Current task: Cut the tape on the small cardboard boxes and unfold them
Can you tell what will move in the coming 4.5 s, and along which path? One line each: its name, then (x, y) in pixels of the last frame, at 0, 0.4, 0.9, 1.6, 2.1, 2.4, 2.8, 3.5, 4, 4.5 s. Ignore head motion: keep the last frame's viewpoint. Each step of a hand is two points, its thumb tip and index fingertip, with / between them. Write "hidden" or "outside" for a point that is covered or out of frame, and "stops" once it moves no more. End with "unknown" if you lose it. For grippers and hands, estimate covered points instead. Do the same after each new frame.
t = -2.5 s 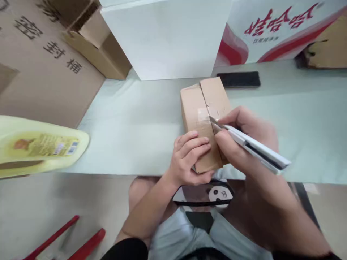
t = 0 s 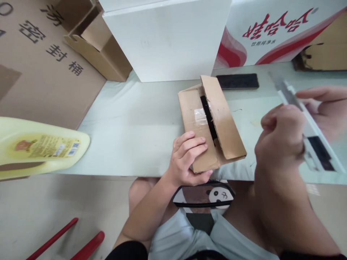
small brown cardboard box: (210, 124) (211, 124) (209, 123) (190, 118) (164, 111) (171, 106) (173, 106) (171, 101) (180, 105) (180, 104)
white utility knife: (304, 123) (238, 121) hidden hidden (217, 121) (225, 115) stops
left hand: (213, 173)/(208, 147) (213, 174)/(207, 148) (212, 174)/(205, 148) (146, 136)/(146, 127) (143, 128)/(131, 121) (152, 126)/(147, 121) (151, 126)/(151, 123) (142, 124)/(145, 123) (152, 124)/(151, 123) (152, 129)/(147, 127)
right hand: (271, 115)/(278, 106) (234, 117)/(233, 110) (226, 125)/(219, 119) (221, 123)/(218, 115) (215, 123)/(213, 115) (203, 127)/(201, 119) (199, 132)/(200, 126) (211, 128)/(205, 118) (205, 137)/(200, 128) (203, 128)/(208, 122)

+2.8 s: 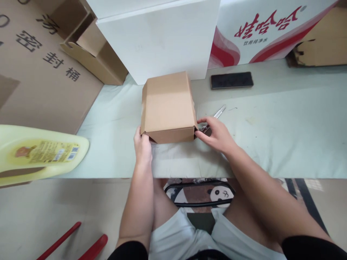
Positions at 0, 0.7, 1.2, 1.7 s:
small brown cardboard box: (169, 108) (167, 103) (175, 106) (175, 106)
left hand: (148, 128)/(149, 125) (139, 126)/(142, 125) (148, 126)/(148, 125) (149, 131)/(144, 130)
right hand: (195, 132)/(196, 126) (207, 128)/(201, 118) (201, 137)/(196, 128) (199, 128)/(204, 121)

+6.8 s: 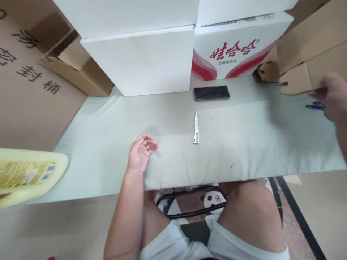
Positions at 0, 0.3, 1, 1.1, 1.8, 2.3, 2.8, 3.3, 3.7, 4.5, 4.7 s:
small brown cardboard box: (317, 51) (274, 70) stops
small brown cardboard box: (81, 71) (81, 71) (81, 71) (81, 71) (81, 71) (88, 69) (85, 93) (117, 121) (160, 124) (168, 146) (165, 153)
left hand: (145, 137)/(149, 138) (147, 140)/(150, 141) (156, 140)/(156, 141) (161, 142)/(160, 142) (86, 93)/(80, 83) (86, 90)/(69, 76) (52, 120)/(55, 113) (34, 138)/(46, 144) (97, 125)/(83, 144) (91, 158)/(73, 172) (105, 156)/(98, 169)

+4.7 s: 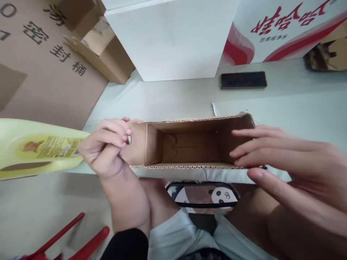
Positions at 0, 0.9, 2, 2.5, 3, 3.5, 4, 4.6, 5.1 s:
small brown cardboard box: (190, 143) (195, 149) (202, 154) (196, 147) (196, 144) (199, 144) (200, 142) (179, 119) (188, 136)
left hand: (128, 139)/(121, 151) (161, 143)/(166, 128) (175, 165)/(168, 135) (154, 133)/(169, 134) (167, 148)/(162, 129) (177, 152)/(179, 128) (184, 168)/(185, 129) (142, 136)/(153, 115) (173, 137)/(170, 155)
right hand: (239, 168)/(240, 175) (241, 159)/(228, 145) (230, 154)/(218, 138) (226, 173)/(211, 142) (228, 147)/(243, 123) (227, 145)/(222, 142) (258, 156)/(260, 127) (199, 166)/(209, 128) (189, 163)/(180, 132)

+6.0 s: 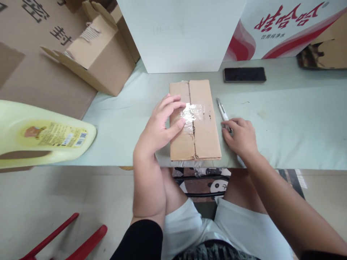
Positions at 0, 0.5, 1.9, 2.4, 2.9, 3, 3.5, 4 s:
white utility knife: (224, 116) (263, 105) (235, 125) (228, 127) (221, 128) stops
left hand: (185, 120)/(186, 108) (188, 122)/(192, 110) (192, 119)/(193, 104) stops
right hand: (224, 128)/(220, 124) (271, 122)/(262, 113) (215, 119)/(218, 118) (208, 121)/(208, 116) (203, 123)/(202, 121) stops

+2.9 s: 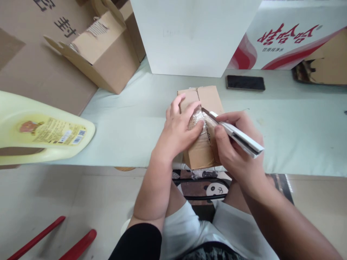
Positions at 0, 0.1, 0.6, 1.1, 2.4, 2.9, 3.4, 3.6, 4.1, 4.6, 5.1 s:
white utility knife: (234, 132) (234, 132) (234, 132) (234, 133) (235, 135) (233, 135) (237, 138) (237, 139) (238, 139) (236, 138) (240, 141)
right hand: (216, 126)/(216, 124) (217, 126)/(215, 124) (216, 125)/(217, 125) (216, 126)/(217, 126) (217, 127)/(217, 127) (214, 127)/(214, 128) (218, 130)/(218, 130) (219, 130)/(219, 130) (219, 129)/(219, 131) (217, 129)/(217, 130) (222, 132)/(220, 133)

